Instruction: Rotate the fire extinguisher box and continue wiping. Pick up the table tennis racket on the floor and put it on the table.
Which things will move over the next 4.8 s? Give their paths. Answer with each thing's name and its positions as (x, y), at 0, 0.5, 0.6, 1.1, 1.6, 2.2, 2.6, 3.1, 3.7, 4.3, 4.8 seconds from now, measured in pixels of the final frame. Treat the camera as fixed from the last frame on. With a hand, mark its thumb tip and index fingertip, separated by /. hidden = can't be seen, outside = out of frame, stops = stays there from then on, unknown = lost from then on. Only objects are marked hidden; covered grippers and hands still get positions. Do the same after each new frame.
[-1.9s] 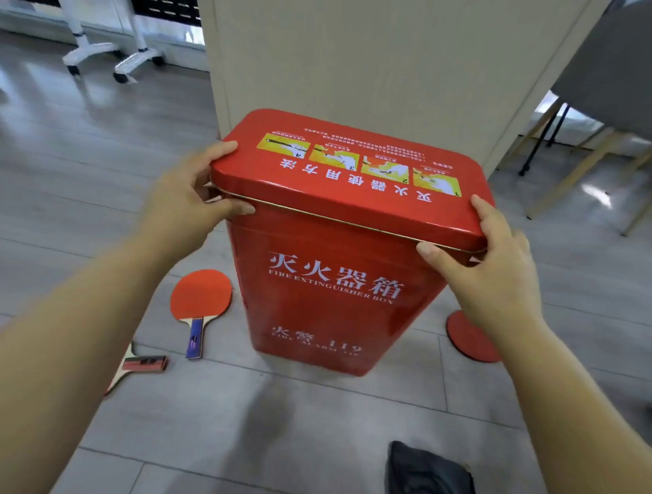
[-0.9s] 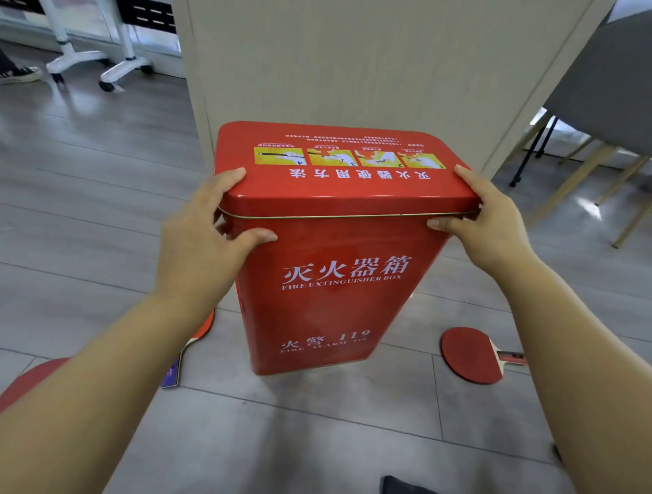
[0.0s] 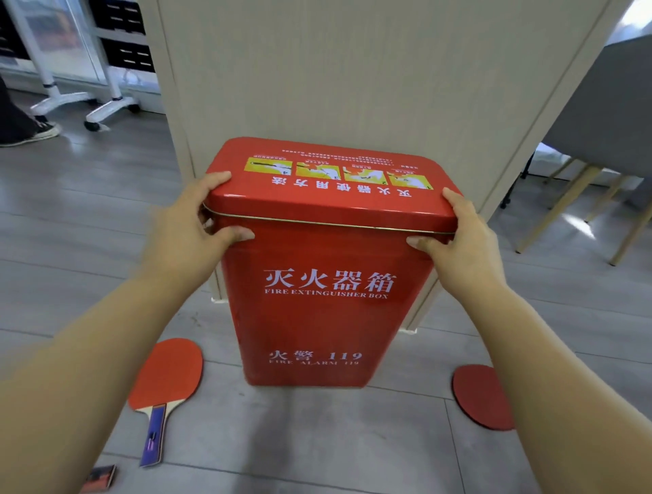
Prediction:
red fire extinguisher box: (324, 260) (322, 254) (321, 253) (323, 253) (323, 253) (337, 252) stops
orange table tennis racket with blue handle: (164, 387) (164, 387) (164, 387) (164, 387) (164, 387) (164, 387) (164, 387) (164, 387) (158, 391) (151, 473) (169, 493)
dark red table tennis racket: (94, 479) (94, 479) (94, 479) (94, 479) (94, 479) (94, 479) (94, 479) (94, 479) outside outside outside
left hand: (253, 232)/(234, 170) (256, 214)/(243, 152) (255, 213)/(243, 152) (259, 215)/(244, 154) (255, 214)/(236, 152) (209, 337)/(199, 311) outside outside/(61, 468) outside outside outside
right hand: (409, 236)/(445, 184) (406, 233)/(444, 186) (404, 230)/(444, 184) (407, 230)/(444, 181) (405, 231)/(444, 183) (343, 290)/(351, 270) (199, 461)/(208, 436) (148, 472)/(163, 451) (144, 466)/(163, 458) outside outside

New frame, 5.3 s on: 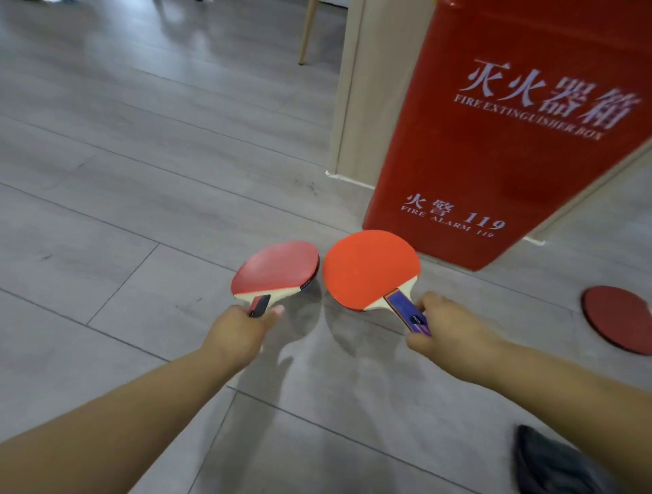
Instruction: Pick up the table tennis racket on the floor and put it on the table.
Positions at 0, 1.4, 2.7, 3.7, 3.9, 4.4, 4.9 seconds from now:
orange table tennis racket with blue handle: (375, 277) (453, 293) (549, 300) (511, 349) (537, 344) outside hidden
dark red table tennis racket: (274, 275) (553, 321) outside (620, 383) outside hidden hidden
dark red table tennis racket: (619, 320) (619, 320) (619, 320) outside outside hidden hidden
left hand: (275, 305)/(261, 329) (487, 325)/(483, 336) (570, 323)/(570, 334) (499, 397)/(487, 389) (522, 397)/(512, 389) unknown
right hand: (406, 331)/(417, 319) (515, 342)/(500, 336) outside outside outside unknown

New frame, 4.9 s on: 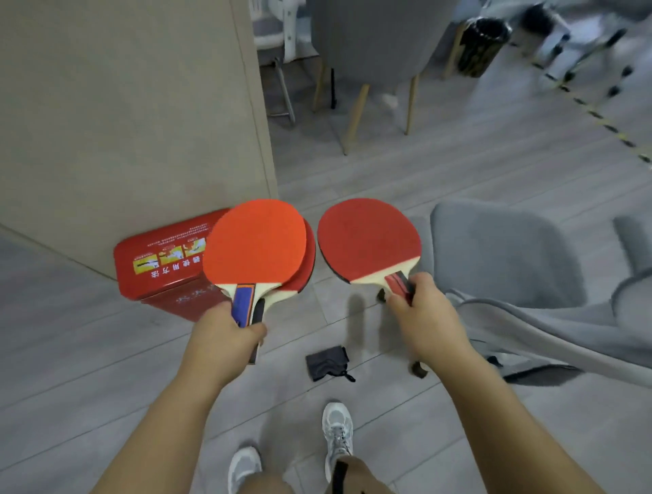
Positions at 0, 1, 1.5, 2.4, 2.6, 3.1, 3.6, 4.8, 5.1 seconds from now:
dark red table tennis racket: (289, 273) outside hidden hidden hidden hidden hidden hidden hidden
left hand: (265, 324)/(250, 328) outside unknown

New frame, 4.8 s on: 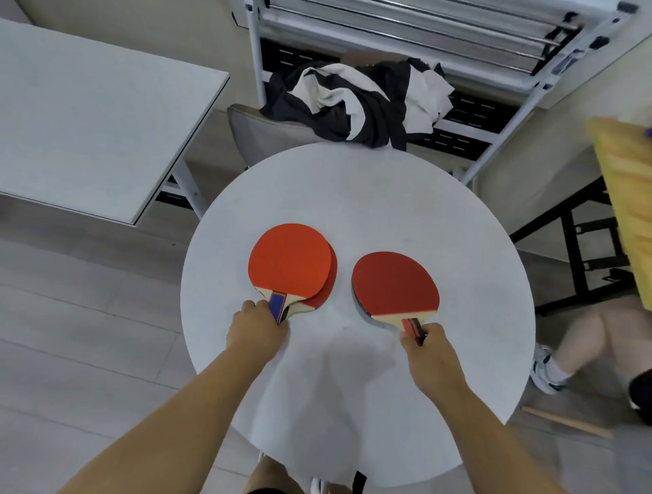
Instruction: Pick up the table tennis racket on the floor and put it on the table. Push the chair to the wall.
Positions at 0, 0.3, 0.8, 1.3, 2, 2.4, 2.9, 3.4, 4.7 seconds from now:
orange table tennis racket with blue handle: (288, 267) (299, 272) (298, 272) (277, 276) (277, 276) (292, 276) (292, 276) hidden hidden
dark red table tennis racket: (316, 287) (291, 284) (285, 280) (269, 277) (267, 277) (290, 277) (290, 277) hidden hidden
dark red table tennis racket: (396, 291) (395, 292) (369, 268) (311, 272) (305, 271) (300, 272) (300, 272) hidden hidden
left hand: (281, 318)/(264, 318) (287, 317)/(270, 316) (292, 324)/(274, 334) (269, 329)/(276, 323) (256, 333)/(272, 327) (264, 293)/(273, 294) (476, 469)/(464, 453) outside unknown
right hand: (405, 331)/(411, 336) (401, 331)/(407, 339) (370, 310)/(369, 321) (283, 323)/(293, 319) (274, 320)/(289, 314) (310, 324)/(323, 317) outside outside unknown

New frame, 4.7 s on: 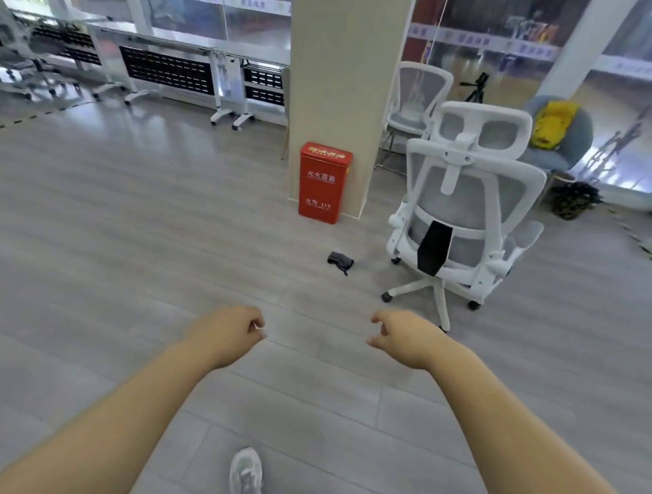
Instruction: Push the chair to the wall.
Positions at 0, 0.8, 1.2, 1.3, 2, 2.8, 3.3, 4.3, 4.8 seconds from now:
white office chair with headrest: (458, 214) (458, 214) (458, 214) (458, 214) (460, 212) (472, 194) (463, 175) (428, 136) (429, 129)
left hand: (267, 326)/(263, 325) (315, 190)/(312, 191) (354, 158)/(353, 161) (365, 156)/(364, 159) (430, 146)/(437, 140) (455, 135)/(455, 132) (448, 127)/(447, 125) (409, 101)/(409, 100) (409, 99)/(409, 99)
right hand: (366, 336)/(372, 317) (366, 200)/(370, 198) (400, 167)/(401, 167) (412, 161)/(413, 163) (485, 163)/(488, 155) (501, 162)/(503, 150) (497, 149)/(498, 138) (457, 104)/(458, 104) (455, 102)/(457, 102)

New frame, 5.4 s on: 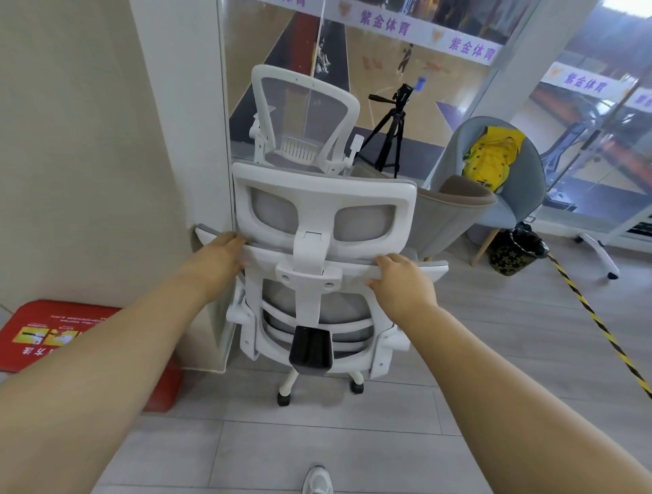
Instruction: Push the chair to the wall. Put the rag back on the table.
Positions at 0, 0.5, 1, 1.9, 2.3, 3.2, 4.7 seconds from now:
left hand: (240, 257)/(241, 235) (221, 401)/(217, 392) outside outside outside outside outside
right hand: (370, 273)/(377, 263) (333, 404)/(337, 394) outside outside outside outside outside

